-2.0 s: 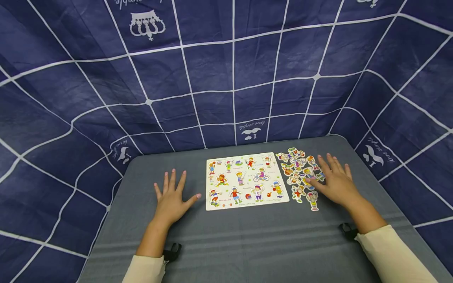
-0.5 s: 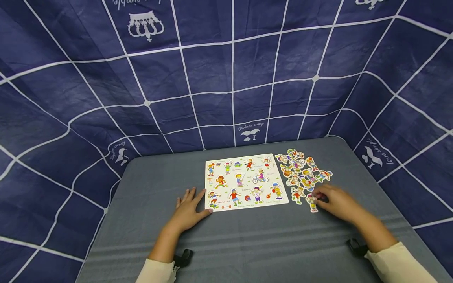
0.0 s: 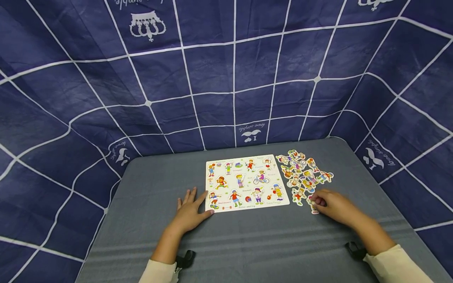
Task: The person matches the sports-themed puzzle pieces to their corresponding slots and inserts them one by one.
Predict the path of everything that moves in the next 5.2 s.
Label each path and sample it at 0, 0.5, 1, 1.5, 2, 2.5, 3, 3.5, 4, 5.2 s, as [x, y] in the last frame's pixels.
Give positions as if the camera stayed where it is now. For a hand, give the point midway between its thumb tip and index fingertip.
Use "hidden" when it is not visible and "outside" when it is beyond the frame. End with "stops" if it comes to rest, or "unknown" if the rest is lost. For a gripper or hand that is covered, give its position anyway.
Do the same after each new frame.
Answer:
puzzle piece of child in green top: [313, 204] [312, 204] [313, 204] [310, 202] [305, 199] [298, 196] [288, 192] [279, 187] [269, 181] [245, 173]
right hand: [314, 206] [313, 206] [313, 206] [310, 204] [305, 200] [297, 198] [288, 193] [278, 187] [268, 182] [240, 173]

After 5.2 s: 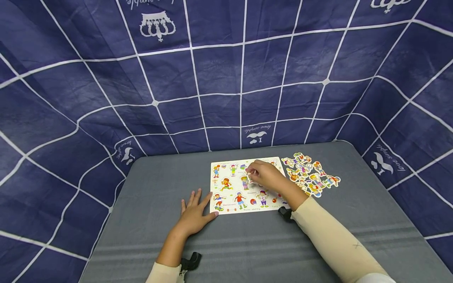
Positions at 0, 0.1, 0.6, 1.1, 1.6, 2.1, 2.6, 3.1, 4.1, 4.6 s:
puzzle piece of child in green top: [251, 175] [248, 174] [241, 171] [236, 170] [234, 170] stops
right hand: [246, 175] [243, 173] [237, 171] [233, 171] [231, 171] [231, 171] [233, 167] [238, 163] [258, 166] [273, 170]

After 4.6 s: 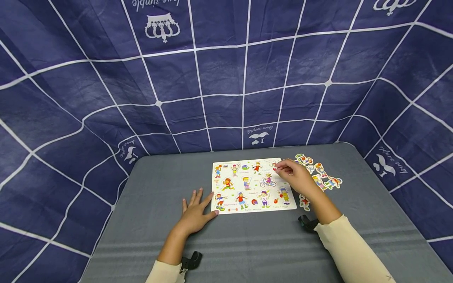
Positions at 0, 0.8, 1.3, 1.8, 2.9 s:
right hand: [275, 170] [296, 183] [304, 196] stops

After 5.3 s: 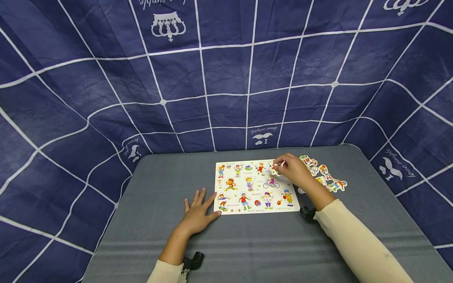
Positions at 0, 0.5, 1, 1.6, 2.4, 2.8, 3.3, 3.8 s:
puzzle piece of child in red outfit: [274, 169] [266, 169] [261, 169] stops
right hand: [273, 167] [265, 166] [260, 167] [259, 169] [259, 168] [262, 164] [264, 161] [270, 160]

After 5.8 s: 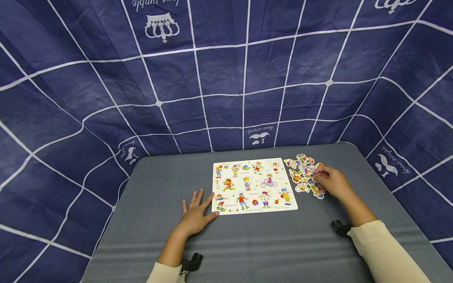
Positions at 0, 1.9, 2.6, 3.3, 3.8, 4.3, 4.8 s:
puzzle piece of blond child in purple: hidden [315, 179] [305, 181] [292, 181] [282, 181] [269, 182] [258, 183]
right hand: [315, 177] [318, 182] [305, 182] [292, 182] [281, 182] [268, 183] [257, 184]

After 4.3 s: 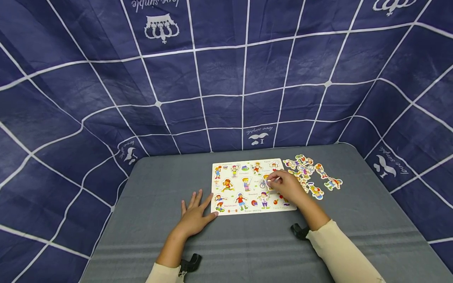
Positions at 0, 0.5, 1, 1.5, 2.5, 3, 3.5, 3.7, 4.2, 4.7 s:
puzzle piece of blond child in purple: [268, 182] [257, 184] [251, 183] [247, 184] stops
right hand: [267, 183] [256, 184] [249, 184] [244, 186] [243, 184] [248, 181] [257, 180] [262, 181] [274, 180] [287, 180]

